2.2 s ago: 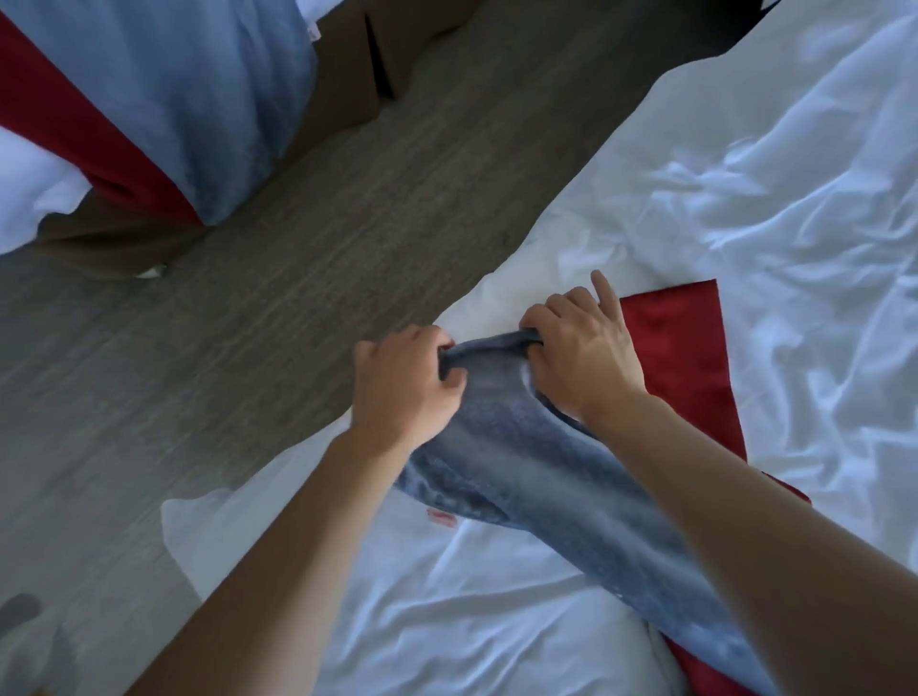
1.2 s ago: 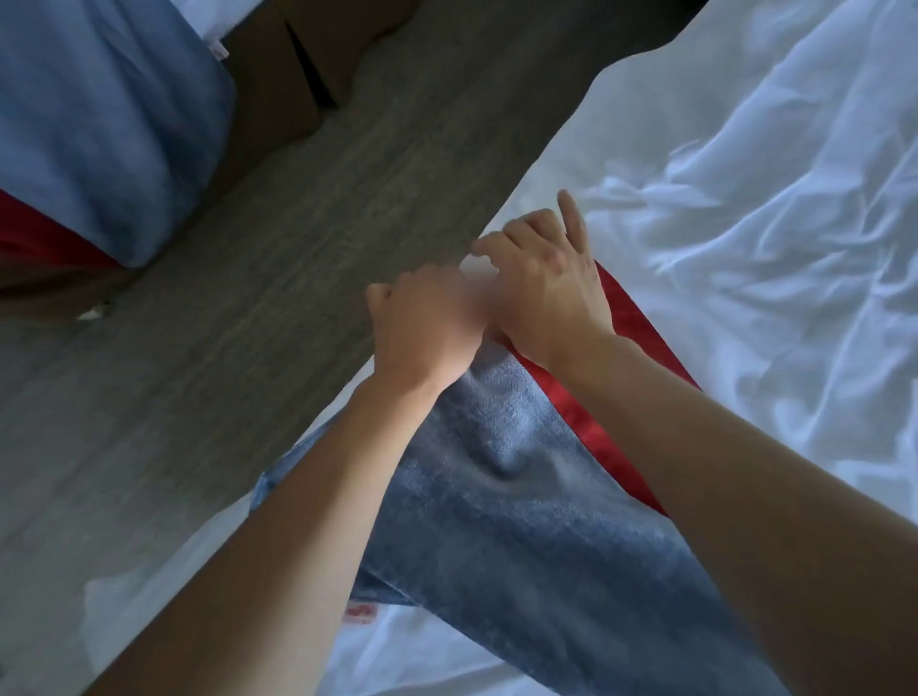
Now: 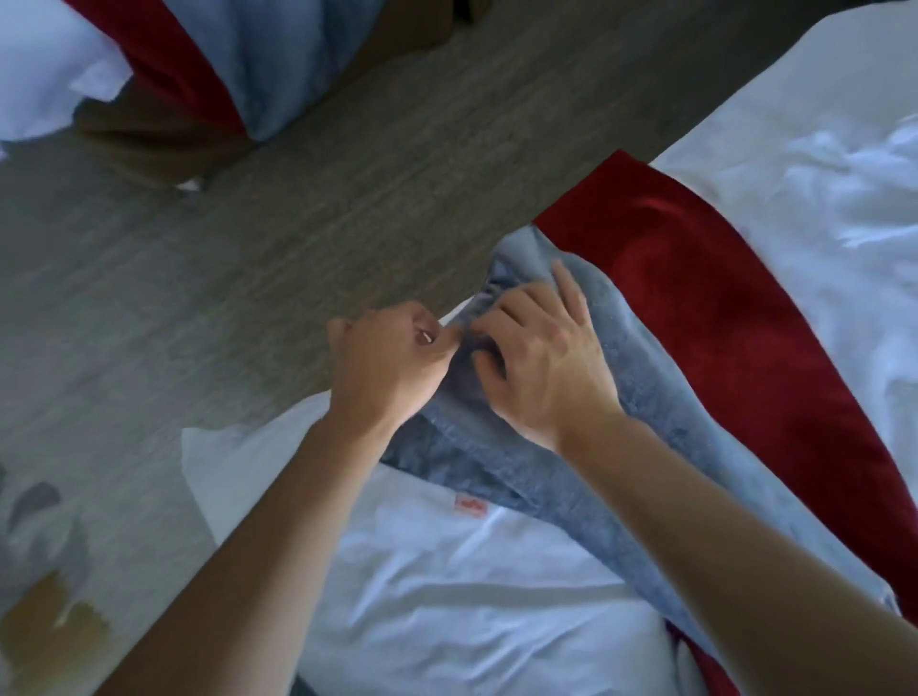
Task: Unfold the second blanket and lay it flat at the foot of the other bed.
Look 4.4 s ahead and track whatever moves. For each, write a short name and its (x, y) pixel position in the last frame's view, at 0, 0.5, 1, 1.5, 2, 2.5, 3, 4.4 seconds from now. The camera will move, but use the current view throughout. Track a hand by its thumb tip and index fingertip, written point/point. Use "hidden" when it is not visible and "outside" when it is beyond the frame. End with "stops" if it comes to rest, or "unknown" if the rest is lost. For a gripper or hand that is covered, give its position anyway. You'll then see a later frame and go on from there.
blue and red blanket with grey backing: (688, 431) (695, 510) (672, 472) (739, 558) (831, 635) (832, 595) (844, 646) outside
left hand: (455, 317)/(432, 347) (394, 408)/(387, 421) (369, 342)/(353, 357) (430, 406)/(429, 401) (622, 605)/(605, 624) (654, 555)/(659, 546) (631, 580)/(620, 579) outside
right hand: (492, 343)/(488, 339) (465, 444)/(473, 441) (443, 363)/(451, 373) (596, 534)/(586, 549) (696, 669)/(689, 650) (688, 640)/(703, 628) outside outside

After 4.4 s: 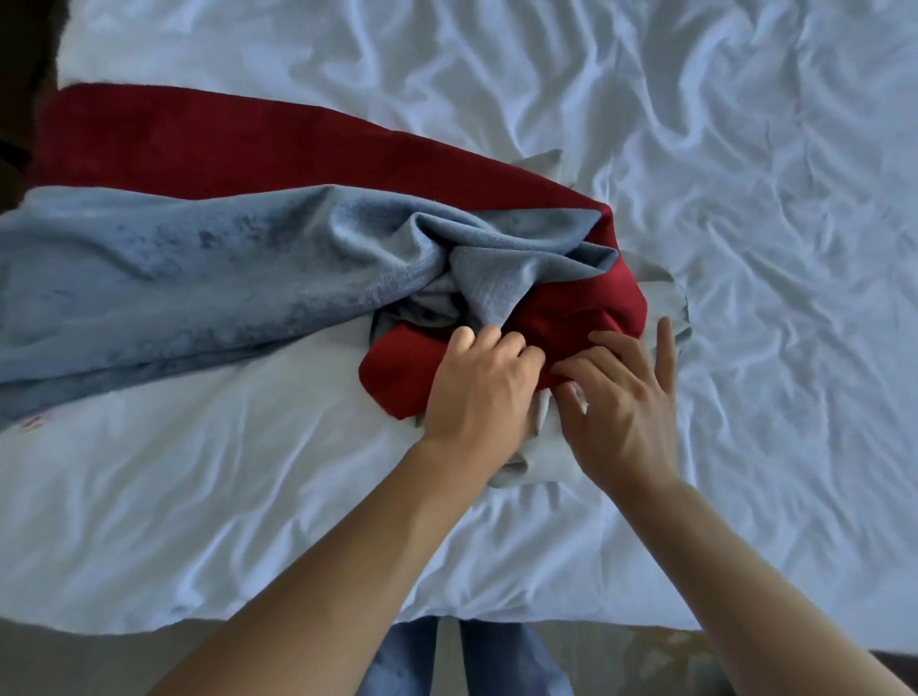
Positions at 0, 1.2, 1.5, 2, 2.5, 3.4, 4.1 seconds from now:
blue and red blanket with grey backing: (387, 244) (492, 264) (506, 256) (565, 278) (662, 324) (677, 308) (663, 277)
left hand: (548, 382)/(532, 376) (699, 286)/(699, 287) (693, 286)/(688, 282) (757, 304)/(762, 310) (885, 310)/(887, 319) (843, 286)/(837, 289) (764, 269)/(771, 275)
right hand: (576, 367)/(565, 375) (677, 316)/(668, 312) (737, 315)/(736, 330) (861, 345)/(851, 348) outside outside outside

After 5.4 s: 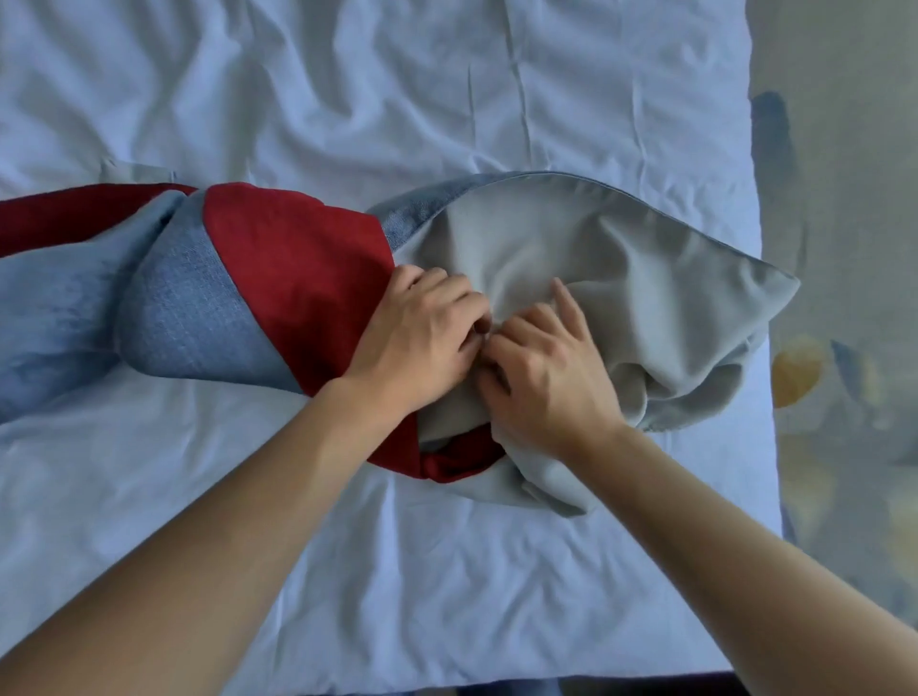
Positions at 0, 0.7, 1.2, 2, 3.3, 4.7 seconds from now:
blue and red blanket with grey backing: (301, 294) (329, 302) (338, 295) (342, 300) (333, 256) (538, 255)
left hand: (475, 329)/(474, 327) (493, 426)/(483, 425) (508, 445)/(500, 442) (525, 440)/(520, 447) (602, 148)/(584, 157) (902, 270)/(905, 260)
right hand: (496, 360)/(500, 368) (605, 384)/(605, 389) (553, 421)/(551, 429) (573, 459)/(587, 454) (658, 160)/(649, 151) (840, 331)/(849, 338)

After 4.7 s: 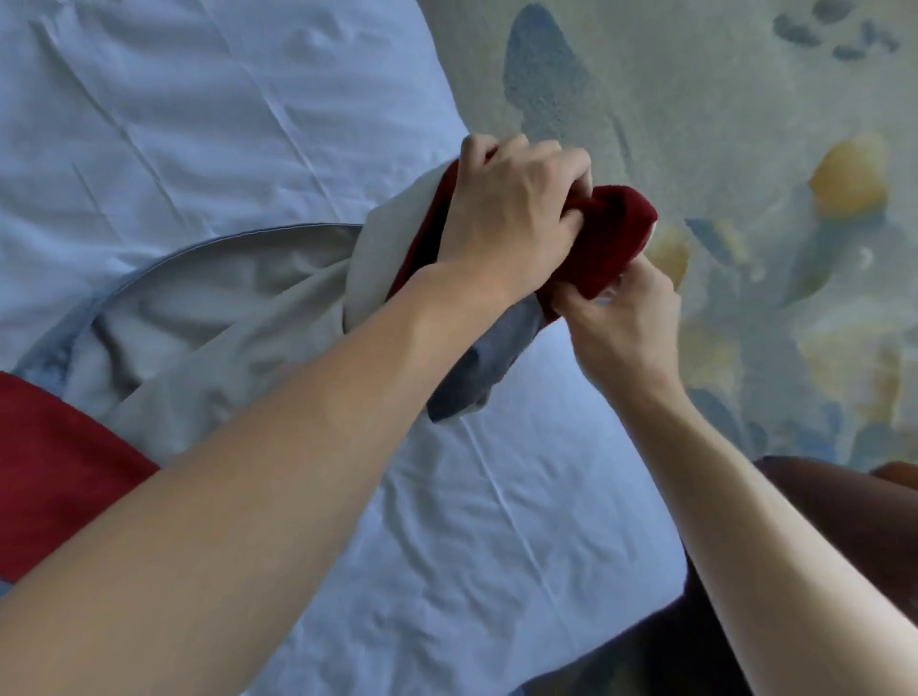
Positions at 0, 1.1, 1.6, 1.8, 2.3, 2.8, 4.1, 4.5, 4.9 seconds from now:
blue and red blanket with grey backing: (186, 359) (191, 385) (74, 425) (9, 473) (55, 443) (20, 337) (63, 290) (39, 255) (31, 310)
left hand: (580, 201)/(582, 188) (442, 226)/(441, 221) (266, 390)/(259, 392) (266, 499)/(241, 449) (51, 355)/(44, 354) outside (69, 294)/(77, 303) (117, 262)/(93, 251) outside
right hand: (561, 282)/(571, 286) (555, 344)/(619, 287) (358, 391)/(348, 386) (326, 334)/(330, 334) (287, 240)/(291, 228) (248, 66)/(287, 98) (350, 266)/(363, 257) (237, 237)/(264, 197) (259, 166)/(264, 85)

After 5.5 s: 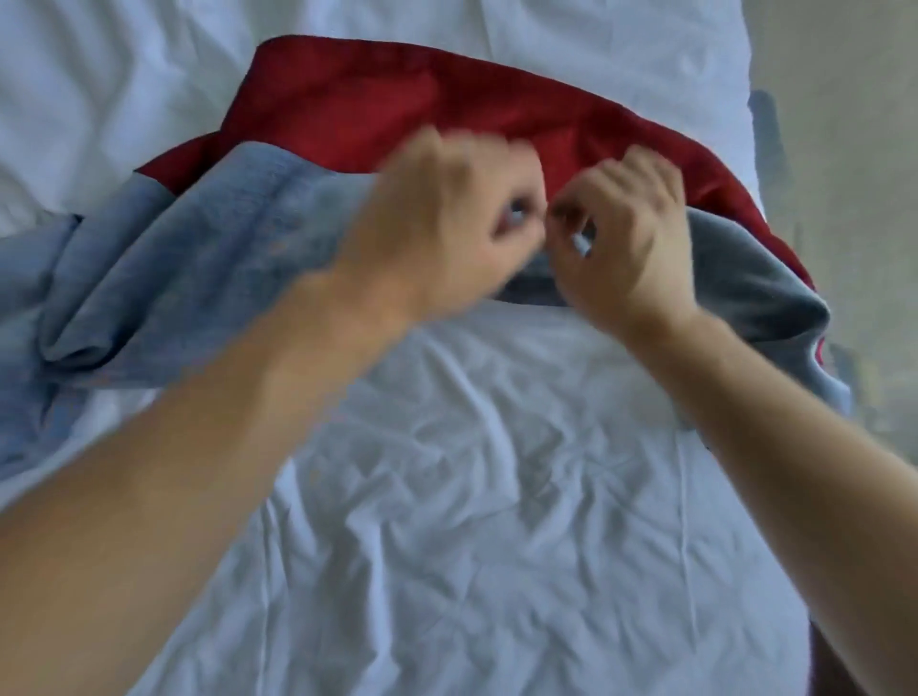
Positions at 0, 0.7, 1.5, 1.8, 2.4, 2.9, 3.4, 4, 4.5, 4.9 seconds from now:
blue and red blanket with grey backing: (316, 208) (396, 218) (452, 279) (460, 289) (540, 300) (612, 332) (566, 329) (440, 322) (276, 331) (189, 339)
left hand: (534, 217)/(526, 217) (530, 244)/(521, 246) (607, 370)/(595, 326) (601, 360)/(593, 361) (751, 404)/(704, 405) (808, 433)/(803, 446) (774, 483)/(783, 491) (583, 410)/(594, 419) (397, 424)/(425, 419) (330, 443)/(347, 441)
right hand: (566, 193)/(569, 219) (681, 275)/(673, 266) (681, 365)/(695, 332) (717, 354)/(702, 355) (763, 439)/(818, 412) (852, 448)/(852, 431) (883, 539)/(877, 502) (786, 488)/(778, 478) (679, 464)/(674, 448) (453, 451)/(447, 451)

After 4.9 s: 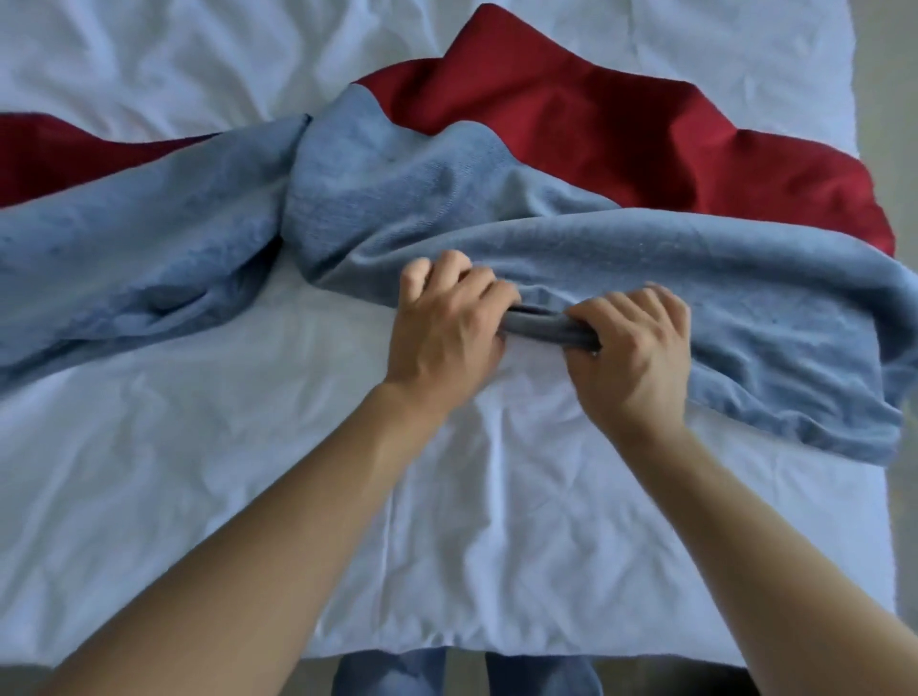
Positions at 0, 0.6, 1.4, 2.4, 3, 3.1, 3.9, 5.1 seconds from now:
blue and red blanket with grey backing: (402, 194) (345, 186) (380, 223) (325, 275) (190, 283) (171, 287) (181, 277) (91, 336)
left hand: (481, 312)/(495, 312) (408, 304)/(416, 290) (447, 331)/(439, 346) (316, 410)/(313, 411) (79, 389)/(92, 363) (68, 371)/(86, 372) (91, 388)/(98, 378) (19, 462)/(23, 470)
right hand: (590, 325)/(584, 325) (485, 303)/(488, 312) (480, 374)/(479, 348) (429, 462)/(436, 471) (345, 449)/(346, 426) (292, 427)/(285, 414) (270, 409)/(271, 383) (118, 455)/(141, 468)

